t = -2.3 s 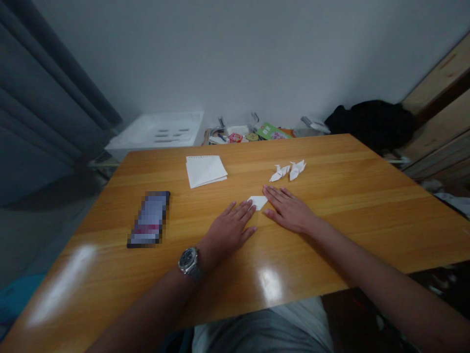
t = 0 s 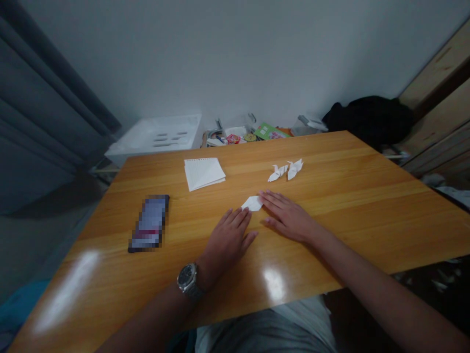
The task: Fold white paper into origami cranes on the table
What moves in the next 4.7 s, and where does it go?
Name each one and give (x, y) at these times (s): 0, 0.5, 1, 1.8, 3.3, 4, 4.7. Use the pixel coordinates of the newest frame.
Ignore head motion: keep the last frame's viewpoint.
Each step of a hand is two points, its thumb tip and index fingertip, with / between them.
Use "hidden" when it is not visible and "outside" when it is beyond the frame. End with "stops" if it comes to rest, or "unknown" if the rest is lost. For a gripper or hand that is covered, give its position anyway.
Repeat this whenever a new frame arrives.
partly folded white paper: (254, 203) (254, 203) (254, 203) (255, 203) (252, 204) (238, 205) (244, 202)
left hand: (256, 233)/(253, 214) (253, 230)/(251, 213) (252, 230)/(248, 212) (250, 225)/(250, 212) (242, 222)/(242, 211) (235, 205)/(234, 204) (236, 207)/(237, 208)
right hand: (265, 221)/(257, 198) (258, 226)/(250, 205) (258, 225)/(250, 204) (253, 221)/(248, 203) (253, 221)/(246, 203) (243, 212)/(236, 200) (249, 208)/(242, 200)

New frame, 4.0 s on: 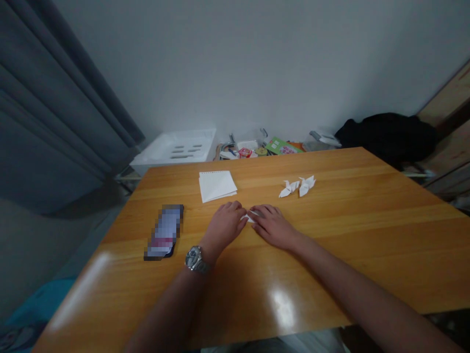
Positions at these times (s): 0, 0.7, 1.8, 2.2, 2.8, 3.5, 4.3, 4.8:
partly folded white paper: (249, 218) (255, 216) (260, 214) (260, 215) (257, 214) (255, 214) (255, 217) (255, 218)
left hand: (246, 219)/(245, 217) (246, 221)/(248, 221) (253, 228)/(258, 220) (253, 237)/(260, 221) (254, 235)/(259, 220) (254, 233)/(256, 219) (255, 227)/(256, 221) (256, 224)/(254, 223)
right hand: (253, 225)/(247, 213) (260, 222)/(253, 214) (263, 210)/(261, 210) (261, 215)/(258, 209) (264, 215)/(257, 211) (262, 220)/(258, 220) (261, 221)/(260, 224) (260, 223)/(260, 224)

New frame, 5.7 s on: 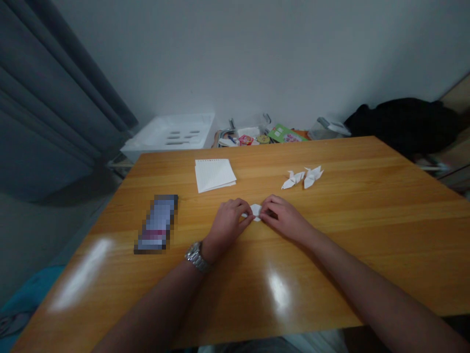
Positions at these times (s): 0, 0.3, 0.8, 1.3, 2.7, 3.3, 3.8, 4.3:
left hand: (254, 217)/(252, 217) (253, 215)/(251, 216) (252, 214)/(250, 216) (251, 213)/(252, 211) (248, 214)/(253, 210) (248, 214)/(253, 209) (253, 213)/(252, 205) (253, 211)/(252, 205)

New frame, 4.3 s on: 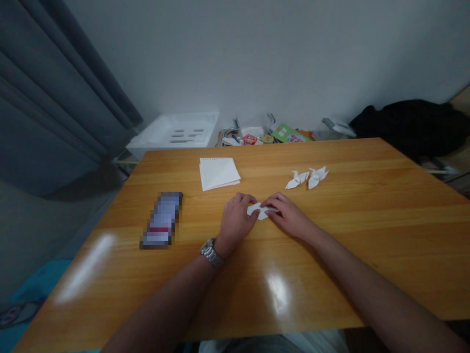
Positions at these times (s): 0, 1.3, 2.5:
left hand: (257, 210)/(256, 204) (261, 224)/(263, 210) (256, 223)/(263, 213)

